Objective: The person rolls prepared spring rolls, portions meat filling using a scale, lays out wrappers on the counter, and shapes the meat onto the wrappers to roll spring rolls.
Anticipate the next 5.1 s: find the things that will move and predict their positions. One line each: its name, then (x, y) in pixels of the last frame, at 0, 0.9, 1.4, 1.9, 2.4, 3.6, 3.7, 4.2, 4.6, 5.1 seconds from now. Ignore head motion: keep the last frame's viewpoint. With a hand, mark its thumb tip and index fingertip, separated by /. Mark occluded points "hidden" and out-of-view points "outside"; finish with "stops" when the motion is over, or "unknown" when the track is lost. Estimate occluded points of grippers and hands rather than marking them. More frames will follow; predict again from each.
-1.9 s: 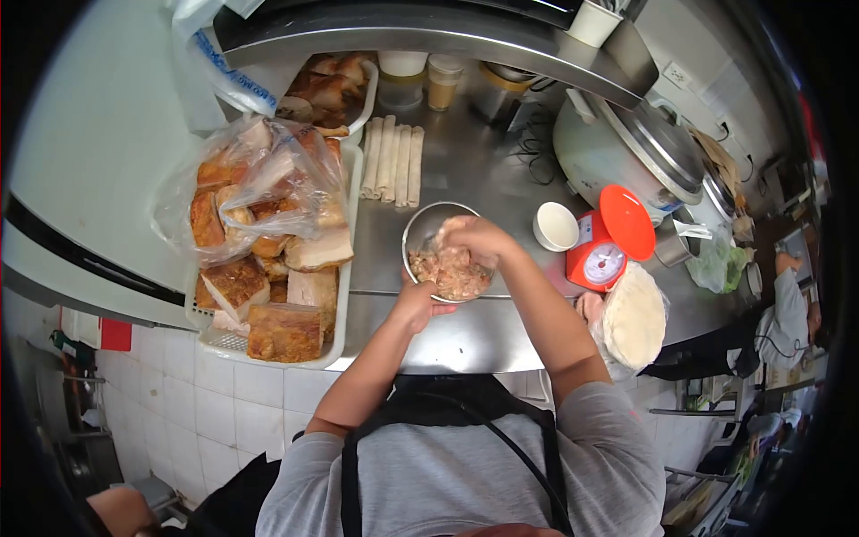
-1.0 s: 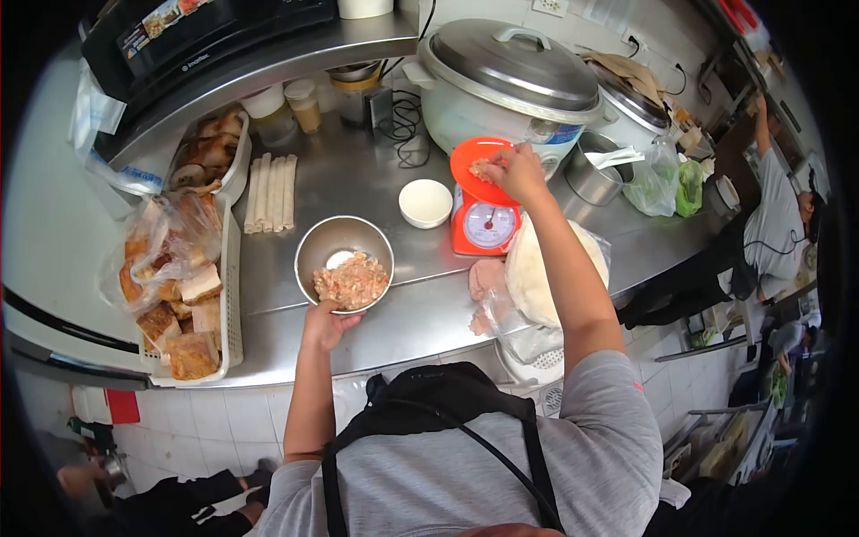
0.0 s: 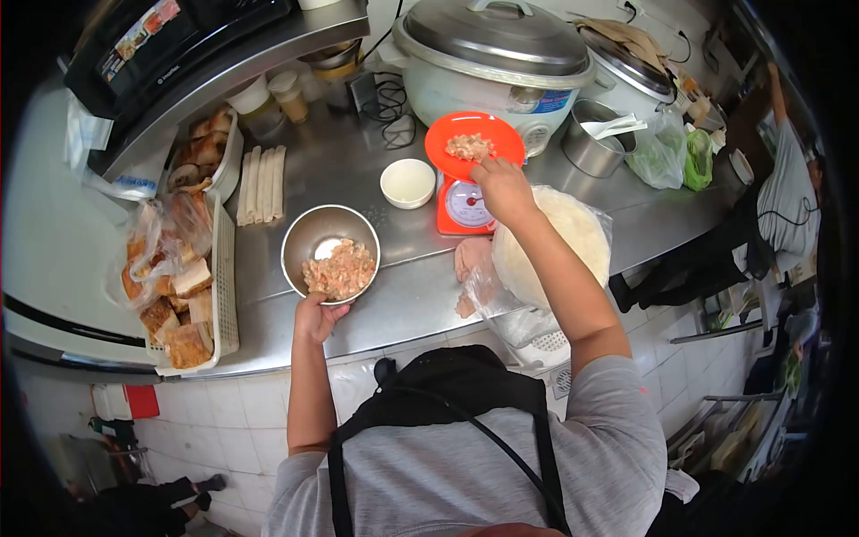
steel bowl of meat filling: (330, 255) (325, 253) (323, 254) (320, 255) (322, 256) (323, 257) (322, 255) (296, 260) (266, 263) (264, 267)
left hand: (324, 293)/(333, 280) (325, 292)/(333, 278) (320, 291)/(329, 274) (318, 292)/(327, 274) (317, 293)/(328, 275) (324, 290)/(331, 276) (319, 291)/(328, 275) (289, 294)/(300, 280) (265, 297)/(277, 295) (379, 281)/(380, 278)
right hand: (485, 187)/(479, 176) (348, 279)/(355, 263) (352, 272)/(353, 268) (355, 258)/(355, 256) (495, 122)/(493, 121) (338, 268)/(346, 263) (339, 266)/(342, 262) (471, 114)/(469, 122) (501, 115)/(495, 110) (573, 139)/(562, 136)

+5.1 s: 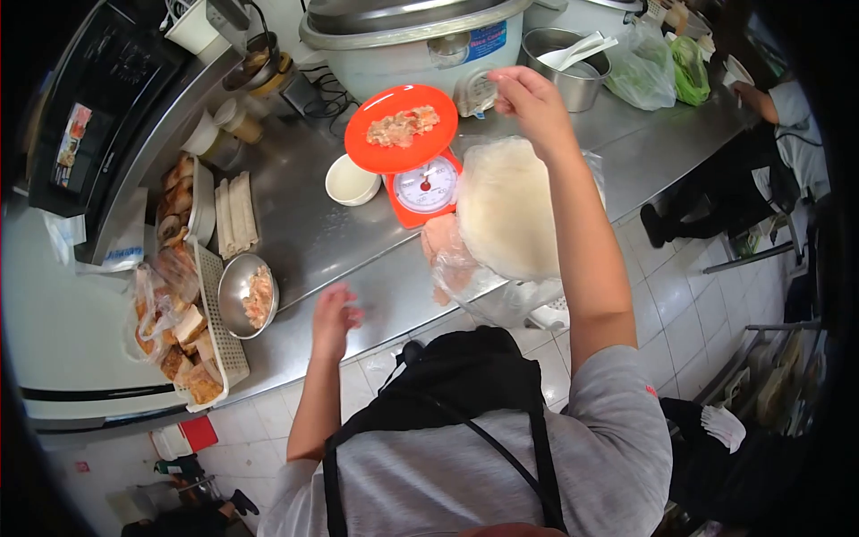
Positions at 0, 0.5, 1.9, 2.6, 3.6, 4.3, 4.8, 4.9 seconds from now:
portion of minced meat filling: (401, 128) (401, 128) (401, 128) (401, 128) (401, 128) (385, 129) (399, 113) (379, 111)
thin round spring roll wrapper: (517, 208) (517, 208) (534, 203) (542, 142) (329, 282) (342, 302) stops
left hand: (339, 290)/(345, 285) (530, 265)/(540, 250) (547, 253)/(542, 247) (524, 126)/(514, 123) (291, 331)/(292, 328) (297, 346)/(299, 341) stops
right hand: (499, 79)/(487, 78) (643, 195)/(634, 192) (567, 252)/(572, 239) (549, 243)/(554, 221) (364, 308)/(357, 307) (368, 121)/(415, 95) (380, 96)/(390, 110) (361, 81)/(362, 98)

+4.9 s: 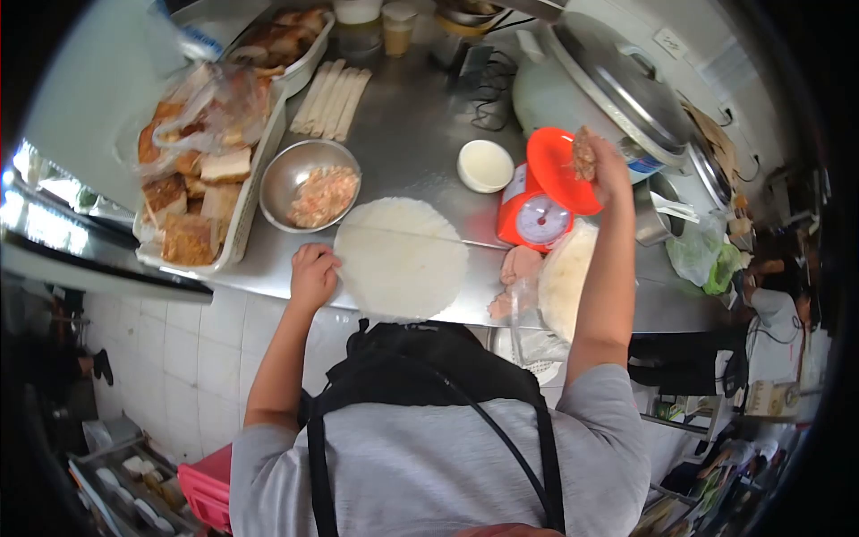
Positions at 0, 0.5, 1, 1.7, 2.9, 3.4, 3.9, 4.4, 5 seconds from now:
portion of minced meat filling: (584, 157) (388, 252) (398, 259) (406, 262) (411, 261) (419, 263) (428, 265) (428, 265) (417, 263)
left hand: (329, 268)/(336, 265) (354, 272)/(358, 252) (382, 269)/(388, 238) (394, 268)/(404, 243) (403, 269)/(408, 250) (418, 270)/(424, 256) (419, 273)/(426, 256) (430, 276)/(438, 259) (442, 274)/(446, 263)
right hand: (594, 129)/(581, 138) (393, 255)/(399, 237) (399, 262)/(402, 245) (406, 265)/(412, 250) (413, 272)/(419, 253) (424, 275)/(430, 261) (432, 275)/(436, 258) (437, 281)/(445, 263) (446, 272)/(452, 264)

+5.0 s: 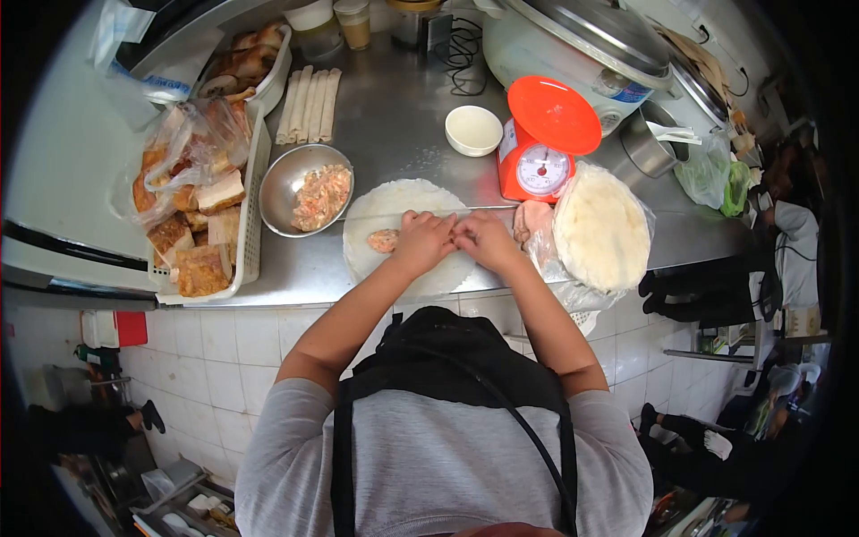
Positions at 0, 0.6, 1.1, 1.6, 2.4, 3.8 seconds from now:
portion of minced meat filling: (427, 240) (425, 241) (422, 241) (425, 240) (397, 242) (390, 241)
left hand: (454, 246)/(456, 233) (457, 251)/(456, 237) (457, 248)/(456, 238) (411, 248)/(413, 237) (387, 252)/(390, 233) (360, 254)/(360, 234)
right hand: (457, 243)/(461, 233) (465, 251)/(465, 234) (466, 250)/(465, 235) (444, 247)/(445, 234) (395, 251)/(397, 237) (373, 254)/(374, 240)

